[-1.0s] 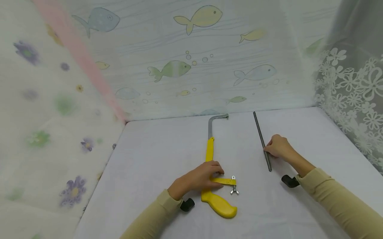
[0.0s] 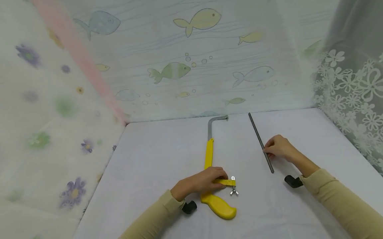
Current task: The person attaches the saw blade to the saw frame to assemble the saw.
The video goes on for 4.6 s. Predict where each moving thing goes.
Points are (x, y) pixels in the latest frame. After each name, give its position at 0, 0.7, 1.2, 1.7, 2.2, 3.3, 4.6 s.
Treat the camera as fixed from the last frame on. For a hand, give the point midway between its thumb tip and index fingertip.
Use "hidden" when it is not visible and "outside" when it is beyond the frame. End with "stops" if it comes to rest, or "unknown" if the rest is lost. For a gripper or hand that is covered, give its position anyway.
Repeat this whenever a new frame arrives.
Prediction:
thin dark metal saw blade: (261, 143) (255, 144) (249, 146) (244, 148) (240, 149) (229, 142) (229, 144)
yellow hacksaw frame: (208, 166) (208, 166) (208, 166) (209, 166) hidden (204, 158) (207, 163)
right hand: (262, 150) (257, 152) (251, 154) (247, 157) (242, 158) (229, 151) (228, 153)

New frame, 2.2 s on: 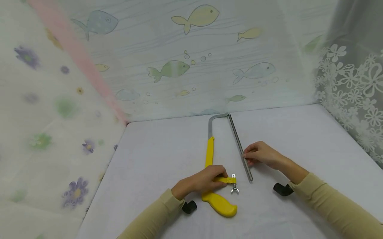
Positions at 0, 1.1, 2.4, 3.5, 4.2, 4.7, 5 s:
thin dark metal saw blade: (240, 147) (229, 140) (229, 142) (229, 145) stops
yellow hacksaw frame: hidden (204, 157) (207, 162) hidden (207, 164) stops
right hand: (242, 156) (230, 149) (228, 151) (229, 153) (230, 157) (234, 168) (234, 173)

